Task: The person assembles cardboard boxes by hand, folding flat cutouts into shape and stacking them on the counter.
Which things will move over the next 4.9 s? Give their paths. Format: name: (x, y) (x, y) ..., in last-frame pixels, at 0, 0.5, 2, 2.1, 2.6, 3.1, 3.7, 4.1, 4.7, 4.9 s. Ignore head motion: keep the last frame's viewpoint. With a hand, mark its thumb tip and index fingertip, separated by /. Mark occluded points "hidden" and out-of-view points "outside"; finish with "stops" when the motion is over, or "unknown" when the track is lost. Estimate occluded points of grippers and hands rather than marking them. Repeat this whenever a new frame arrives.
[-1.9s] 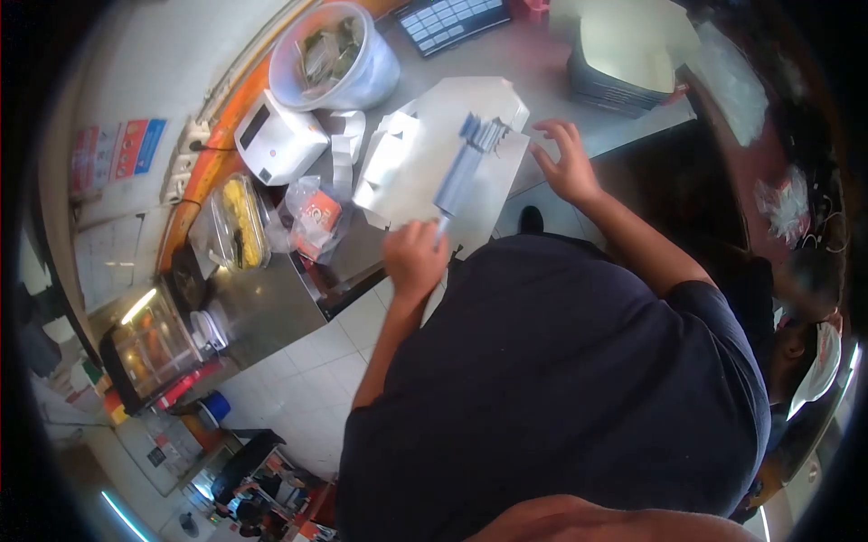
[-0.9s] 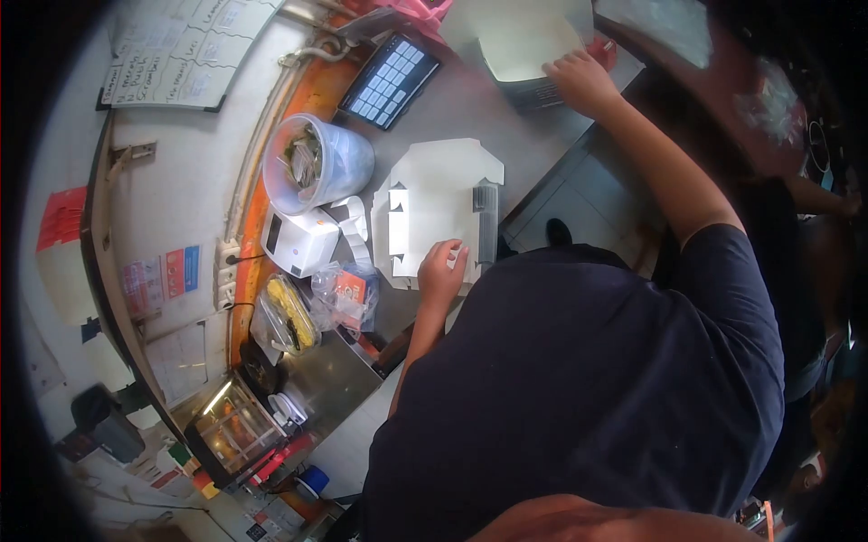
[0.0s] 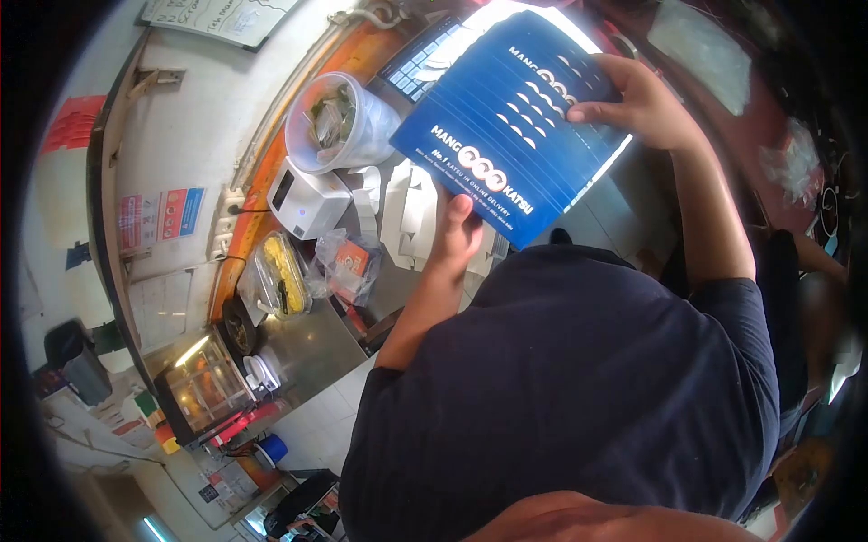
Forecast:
stack of nested blue cardboard boxes: (513, 119) (463, 103) (434, 114) (433, 113) (440, 118) (451, 118) (450, 129) (463, 132) (597, 83) (584, 93)
blue and orange foldable cardboard box: (423, 214) (423, 214) (423, 214) (423, 214) (423, 214) (423, 214) (423, 214) (423, 214) (423, 214) (447, 203)
left hand: (458, 199)/(460, 151) (451, 202)/(436, 153) (445, 220)/(423, 172) (443, 220)/(420, 172) (450, 226)/(426, 179) (459, 230)/(433, 182) (459, 241)/(431, 188) (480, 257)/(459, 203) (508, 150)/(486, 129) (500, 214)/(482, 196)
right hand: (571, 113)/(563, 75) (523, 136)/(603, 14) (509, 144)/(546, 39) (509, 142)/(545, 40) (527, 122)/(555, 43) (555, 102)/(572, 48) (576, 80)/(582, 43) (633, 60)/(596, 35) (637, 119)/(637, 103) (608, 118)/(624, 103)

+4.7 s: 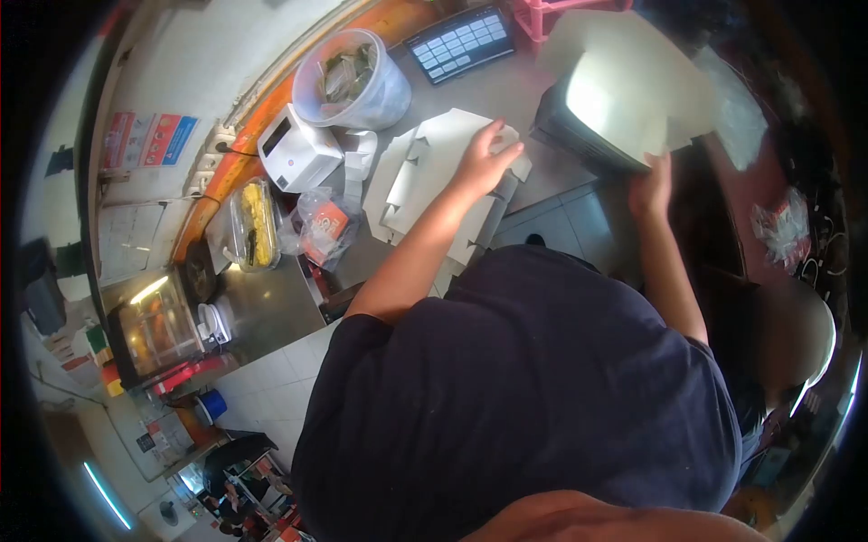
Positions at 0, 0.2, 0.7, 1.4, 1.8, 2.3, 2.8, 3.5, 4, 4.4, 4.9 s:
stack of nested blue cardboard boxes: (617, 106) (601, 111) stops
blue and orange foldable cardboard box: (442, 176) (454, 180) (457, 181) (459, 133) (437, 209) (364, 334) (313, 370) (468, 386) (685, 358) (734, 346) (742, 315)
left hand: (519, 144)/(501, 120) (494, 206)/(479, 184) (465, 221)/(449, 226) (433, 202)/(393, 163) (393, 207)/(414, 189) (371, 321)/(382, 291) (345, 354)/(342, 329) (457, 357)/(468, 323) (630, 341)/(649, 283) (672, 292)/(710, 315) (664, 263)/(702, 270)
right hand: (649, 148)/(651, 134) (622, 140)/(639, 131) (645, 141)/(664, 129) (493, 239)/(476, 191) (521, 249)/(498, 230) (391, 366)/(368, 343) (367, 384)/(352, 365) (507, 411)/(524, 380) (701, 341)/(714, 330) (727, 330)/(743, 322) (728, 303)/(738, 306)

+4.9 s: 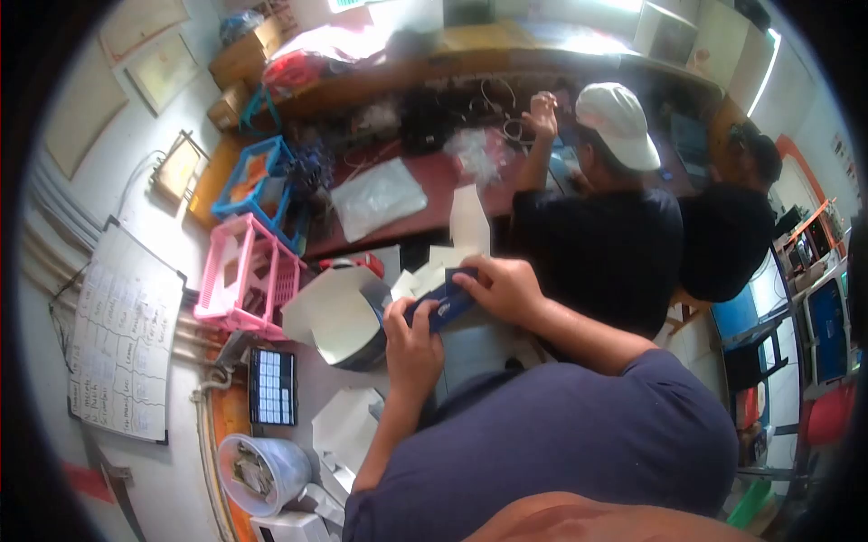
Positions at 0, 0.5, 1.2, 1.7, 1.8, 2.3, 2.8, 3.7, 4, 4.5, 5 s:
blue and orange foldable cardboard box: (445, 282) (416, 285) (407, 313) (417, 337) (411, 345) (383, 350) (388, 348) (391, 352) (393, 351) (393, 340) (387, 335)
left hand: (427, 331)/(431, 302) (418, 332)/(425, 315) (380, 361)/(360, 323) (453, 377)/(405, 350) (447, 373)/(405, 353) (424, 365)/(362, 353) (422, 364)/(373, 346) (425, 375)/(389, 352) (431, 382)/(401, 364) (427, 377)/(404, 371) (425, 374)/(408, 362)
right hand: (458, 280)/(466, 266) (440, 308)/(438, 292) (473, 354)/(459, 326) (432, 371)/(433, 344) (426, 358)/(427, 345) (440, 350)/(430, 345) (442, 355)/(436, 352) (420, 345)/(415, 343) (425, 358)/(414, 363) (431, 360)/(430, 359) (419, 364)/(422, 347)

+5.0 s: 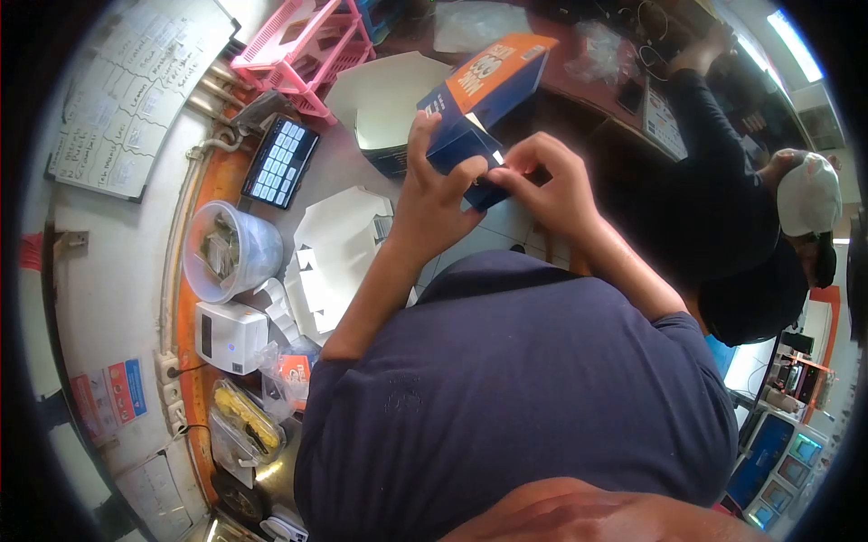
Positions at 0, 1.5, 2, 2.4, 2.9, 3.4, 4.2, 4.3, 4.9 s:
stack of nested blue cardboard boxes: (385, 115) (385, 115) (385, 115) (385, 115) (385, 115) (392, 113) (371, 159) (369, 164) (363, 167)
blue and orange foldable cardboard box: (472, 125) (505, 175) (498, 164) (486, 128) (486, 124) (501, 58) (387, 102) (390, 105) (390, 114)
left hand: (483, 193)/(482, 164) (479, 245)/(486, 207) (486, 238)/(495, 206) (481, 208)/(487, 171) (500, 198)/(468, 130) (386, 145)/(365, 155) (428, 182)/(414, 160) (428, 180)/(417, 166) (420, 176)/(407, 165)
right hand: (495, 172)/(505, 158) (491, 182)/(508, 179) (498, 168)/(497, 158) (474, 153)/(481, 133) (496, 119)/(498, 126) (526, 63)/(507, 53) (398, 152)/(393, 142) (397, 150)/(396, 142) (399, 153)/(404, 145)

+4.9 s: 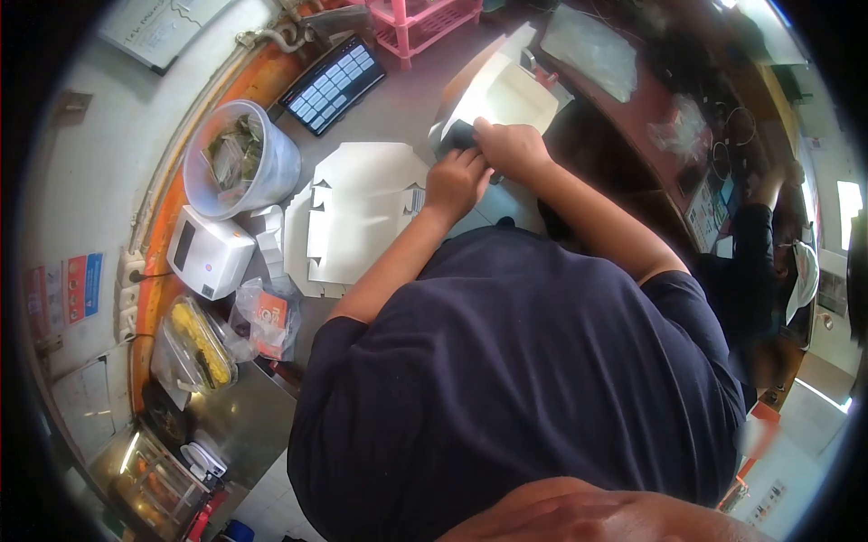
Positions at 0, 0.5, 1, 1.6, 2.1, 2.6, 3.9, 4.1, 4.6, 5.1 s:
stack of nested blue cardboard boxes: (445, 141) (487, 155) (503, 140) (523, 141) (514, 150) (509, 147) (539, 94) stops
blue and orange foldable cardboard box: (499, 102) (512, 100) (502, 100) (502, 88) (503, 108) (496, 102) (508, 80) stops
blue and orange foldable cardboard box: (362, 210) (362, 210) (362, 210) (362, 210) (362, 210) (362, 210) (367, 214) (366, 214) (360, 218) (365, 130)
left hand: (492, 175)/(485, 158) (495, 165)/(482, 137) (495, 165)/(480, 146) (500, 138)/(466, 112) (457, 122)/(448, 103) (445, 107)/(446, 101) (409, 244)/(401, 251) (398, 240)/(387, 248) (320, 223)/(319, 239) (353, 153)/(333, 117)
right hand: (482, 141)/(490, 135) (483, 134)/(489, 128) (520, 79)/(526, 72) (532, 73)/(524, 66) (544, 97)/(541, 99) (535, 95)/(536, 95) (579, 105)/(574, 98) (572, 98)/(566, 89) (578, 109)/(566, 100) (466, 208)/(441, 174)

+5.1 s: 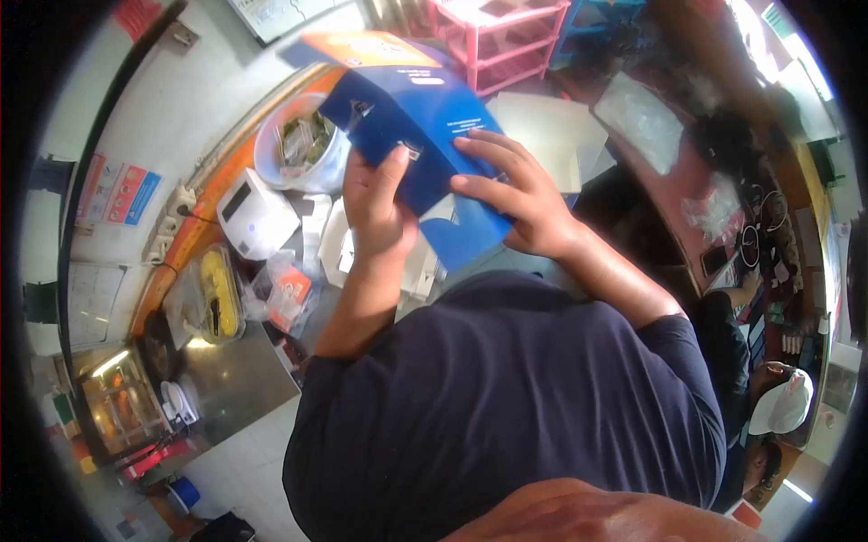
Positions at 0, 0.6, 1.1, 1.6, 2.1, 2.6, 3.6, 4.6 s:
blue and orange foldable cardboard box: (414, 135) (444, 158) (523, 132) (569, 167) (722, 256) (690, 401) (705, 393) (702, 441)
left hand: (399, 143)/(392, 116) (473, 167)/(465, 138) (482, 159)/(508, 130) (519, 187)/(534, 149) (643, 252)/(656, 239) (650, 374)/(655, 346) (658, 376)/(689, 363) (654, 420)/(688, 417)
right hand: (477, 211)/(456, 172) (523, 236)/(510, 182) (512, 195)/(522, 146) (555, 226)/(570, 179) (615, 326)/(674, 300) (685, 384)/(681, 373) (685, 385)/(680, 369) (667, 435)/(678, 403)

